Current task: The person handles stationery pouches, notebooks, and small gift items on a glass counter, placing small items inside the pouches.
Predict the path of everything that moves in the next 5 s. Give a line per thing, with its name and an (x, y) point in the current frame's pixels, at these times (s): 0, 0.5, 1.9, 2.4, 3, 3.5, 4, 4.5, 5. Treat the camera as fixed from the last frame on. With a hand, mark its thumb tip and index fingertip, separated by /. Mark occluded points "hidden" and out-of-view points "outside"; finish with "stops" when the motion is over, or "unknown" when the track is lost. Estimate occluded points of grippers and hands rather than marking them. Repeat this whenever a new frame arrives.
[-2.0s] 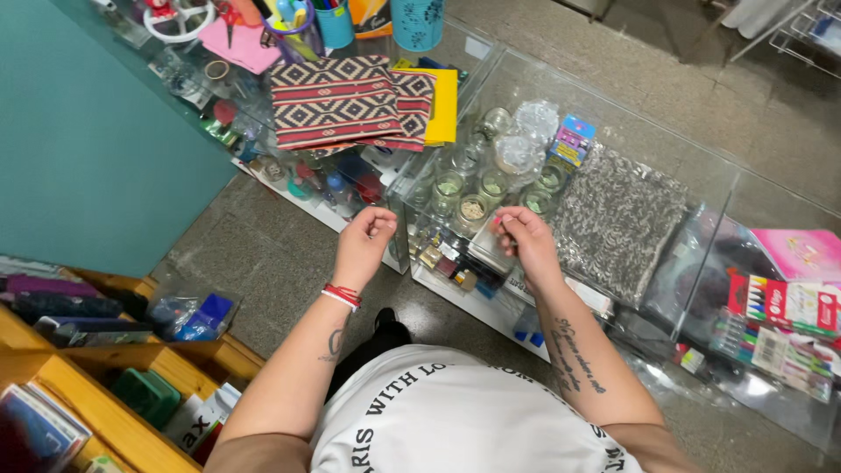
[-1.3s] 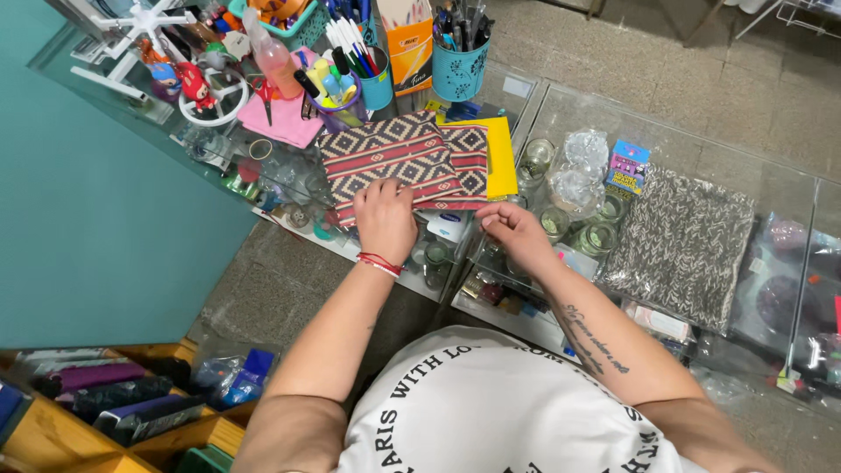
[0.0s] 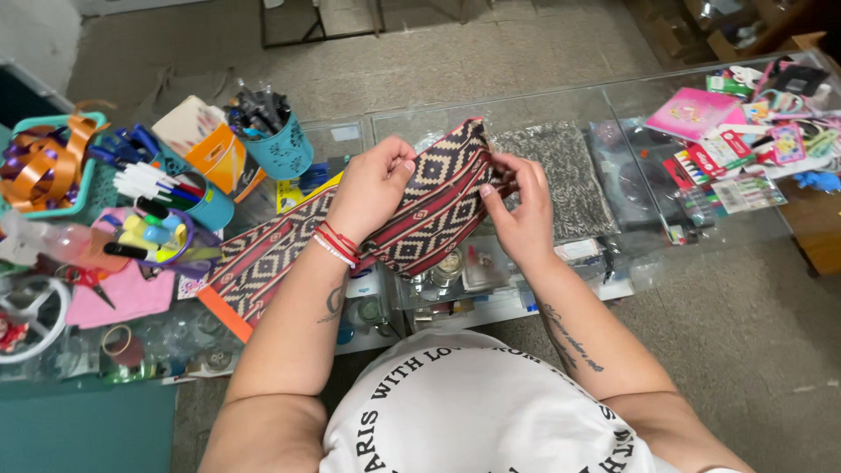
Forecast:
large patterned paper pouch: (431, 200) (515, 206) (592, 183) (578, 165) (561, 159) (551, 158) (536, 166) (514, 174) (494, 186)
pink notebook: (692, 114) (692, 114) (692, 114) (692, 114) (694, 112) (640, 139) (586, 203) (574, 217) (558, 231)
left hand: (409, 164)/(413, 161) (501, 165)/(504, 151) (644, 187)/(626, 151) (599, 169)/(600, 156) (577, 155)/(577, 150) (571, 146)/(571, 141) (576, 162)/(577, 158) (566, 171)/(565, 171) (559, 181)/(555, 181)
right hand: (484, 189)/(497, 152) (564, 197)/(568, 195) (626, 181)/(610, 166) (666, 160)/(662, 135) (673, 121)/(669, 113) (699, 119)/(694, 98) (609, 168)/(600, 162) (594, 186)/(585, 185) (574, 201)/(566, 200)

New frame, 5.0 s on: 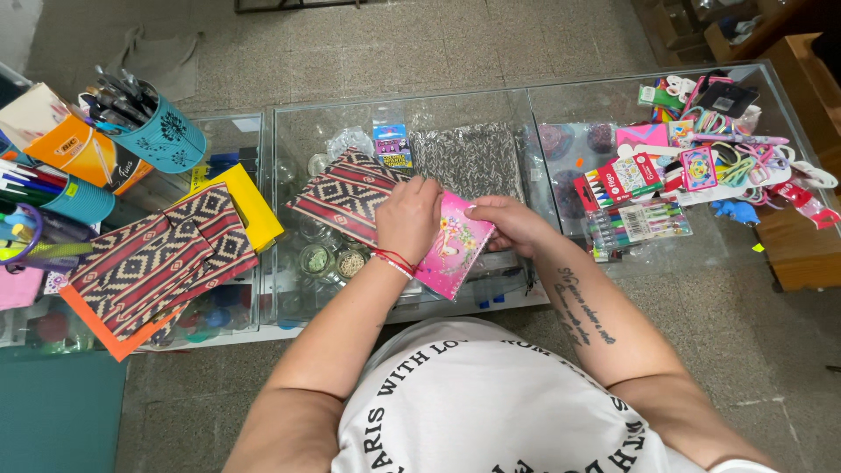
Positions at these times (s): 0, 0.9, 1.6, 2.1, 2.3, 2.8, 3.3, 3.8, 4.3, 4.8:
large patterned paper pouch: (355, 200) (346, 181) (363, 179) (396, 167) (408, 171) (429, 200) (478, 198) (471, 196) (470, 191) (439, 194)
pink notebook: (453, 244) (427, 251) (433, 233) (447, 218) (459, 202) hidden hidden hidden hidden hidden
pack of colored pens: (637, 225) (637, 225) (637, 225) (637, 225) (637, 225) (637, 225) (655, 219) (629, 229) (557, 214) (498, 206)
left hand: (439, 196)/(435, 195) (415, 207)/(417, 204) (424, 211)/(425, 207) (446, 199)/(447, 197) (453, 182)/(453, 176) (482, 168)/(482, 162) (527, 163)/(528, 159) (521, 162)/(522, 159) (507, 151)/(509, 147) (494, 159)/(497, 153)
right hand: (469, 215)/(465, 212) (429, 228)/(420, 228) (447, 211)/(441, 203) (457, 200)/(475, 164) (465, 191)/(499, 156) (484, 203)/(479, 191) (597, 222)/(602, 201) (653, 229)/(700, 224) (608, 221)/(630, 221) (533, 230)/(537, 231)

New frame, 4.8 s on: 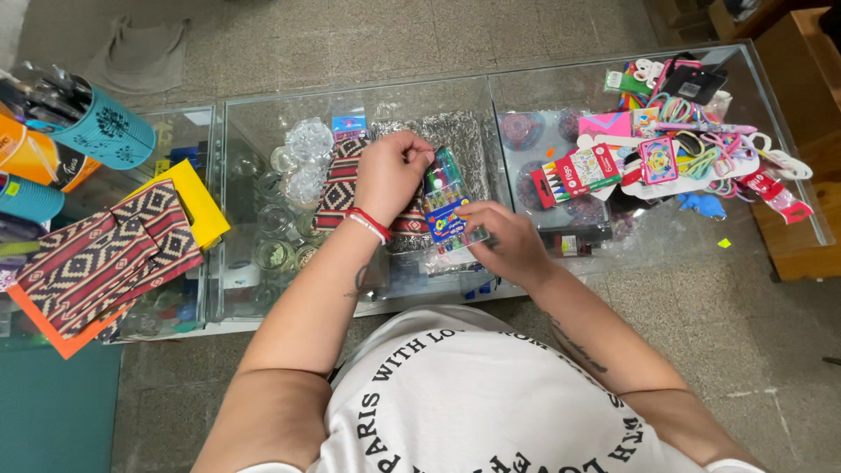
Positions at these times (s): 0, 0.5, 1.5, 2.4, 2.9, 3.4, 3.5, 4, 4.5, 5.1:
large patterned paper pouch: (372, 192) (352, 186) (353, 197) (380, 196) (384, 195) (389, 173) (389, 167) (407, 169) (439, 162) (464, 160)
pack of colored pens: (449, 201) (427, 236) hidden hidden hidden hidden hidden hidden hidden hidden
left hand: (428, 155)/(431, 149) (423, 179)/(423, 178) (414, 195)/(414, 195) (410, 263)/(416, 224) (362, 202)/(333, 169) (362, 199)/(329, 156) (367, 195)/(332, 138) (407, 207)/(397, 150) (424, 197)/(405, 156) (454, 192)/(429, 153)
right hand: (467, 228)/(468, 231) (449, 246)/(440, 247) (420, 230)/(412, 234) (437, 235)/(438, 221) (436, 225)/(420, 187) (426, 145)/(415, 143) (412, 140)/(404, 136) (397, 157)/(381, 149) (574, 176)/(574, 158) (654, 180)/(678, 169)

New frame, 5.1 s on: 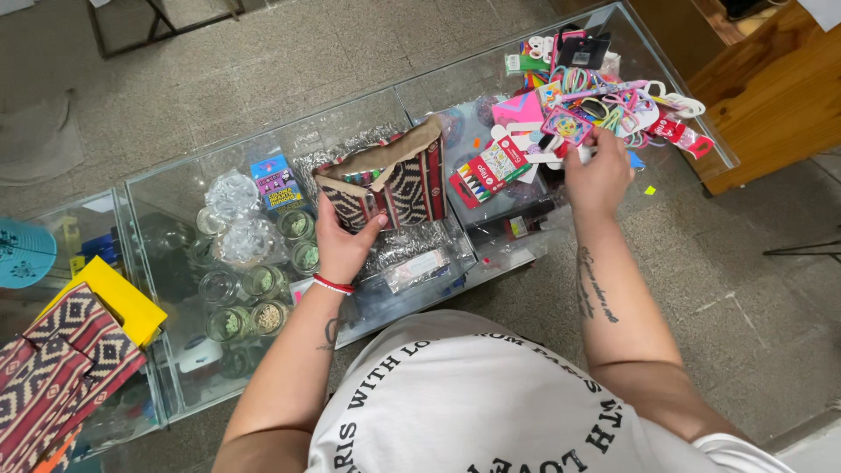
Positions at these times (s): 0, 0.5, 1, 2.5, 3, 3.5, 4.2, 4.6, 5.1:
large patterned paper pouch: (384, 181) (384, 181) (379, 188) (371, 220) (370, 211) (358, 225) (344, 235) (342, 237) (347, 223)
small pink-framed picture puzzle: (566, 127) (516, 145) (504, 151) hidden hidden hidden hidden hidden hidden
left hand: (383, 216)/(347, 184) (383, 215)/(349, 185) (378, 222)/(343, 198) (371, 242)/(340, 200) (341, 198)/(335, 190) (304, 195)/(312, 181) (312, 219)/(314, 212) (320, 213)/(316, 206) (289, 206)/(293, 197)
right hand: (569, 150)/(588, 136) (530, 157)/(556, 122) (514, 149)/(516, 146) (370, 218)/(401, 207) (395, 195)/(399, 113) (403, 170)/(380, 158) (351, 185)/(342, 173) (332, 200)/(334, 195) (399, 161)/(384, 163)

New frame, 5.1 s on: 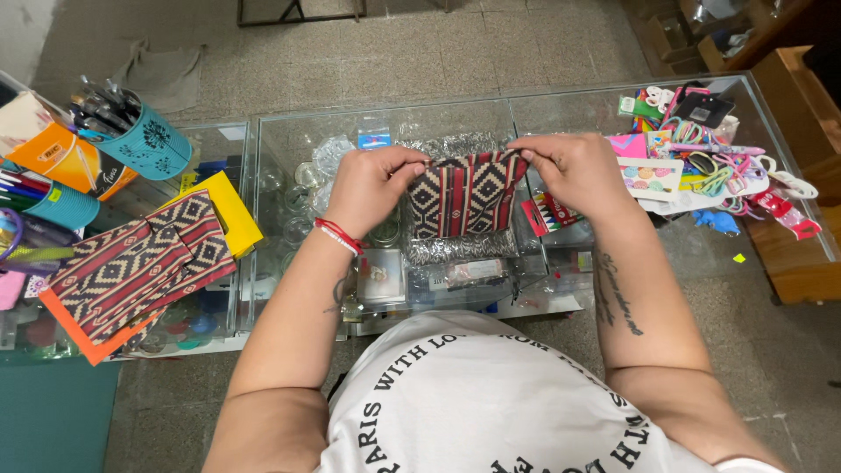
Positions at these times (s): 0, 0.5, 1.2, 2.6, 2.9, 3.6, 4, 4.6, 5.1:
large patterned paper pouch: (465, 194) (379, 153) (337, 184) (276, 149) stops
small patterned paper pouch: hidden hidden hidden (147, 257) (146, 261) (202, 264) (305, 263) (383, 241) (388, 245)
left hand: (421, 165)/(428, 158) (320, 145)/(325, 139) (369, 230)/(375, 222) (178, 284)/(121, 231) (162, 294)/(110, 234) (216, 292)/(229, 227) (340, 281)/(349, 224) (407, 266)/(415, 222) (401, 267)/(403, 220)
right hand: (527, 153)/(514, 151) (423, 115)/(428, 115) (398, 169)/(390, 157) (211, 245)/(194, 235) (209, 267)/(192, 259) (207, 246)/(216, 237) (301, 228)/(307, 223) (395, 223)/(397, 207) (388, 245)/(384, 236)

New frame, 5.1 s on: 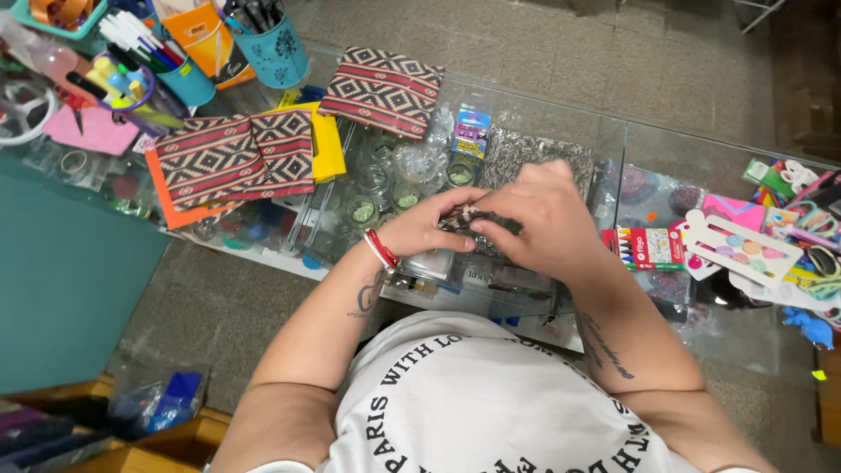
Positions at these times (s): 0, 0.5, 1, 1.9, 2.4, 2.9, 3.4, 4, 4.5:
small patterned paper pouch: (470, 221) (360, 252) (160, 254) outside outside outside (71, 193) (281, 181) (398, 205)
red figure keychain: hidden hidden hidden outside outside outside (83, 137) (317, 139) (430, 173)
left hand: (472, 247)/(489, 203) (394, 266)/(383, 228) (202, 266)/(171, 212) outside outside (11, 219)/(15, 193) (95, 216)/(111, 190) (294, 206)/(316, 187) (404, 225)/(428, 210)
right hand: (475, 221)/(474, 210) (380, 246)/(394, 244) (183, 267)/(202, 255) outside outside outside (56, 84)/(60, 86) (329, 96)/(331, 98) (437, 146)/(439, 147)

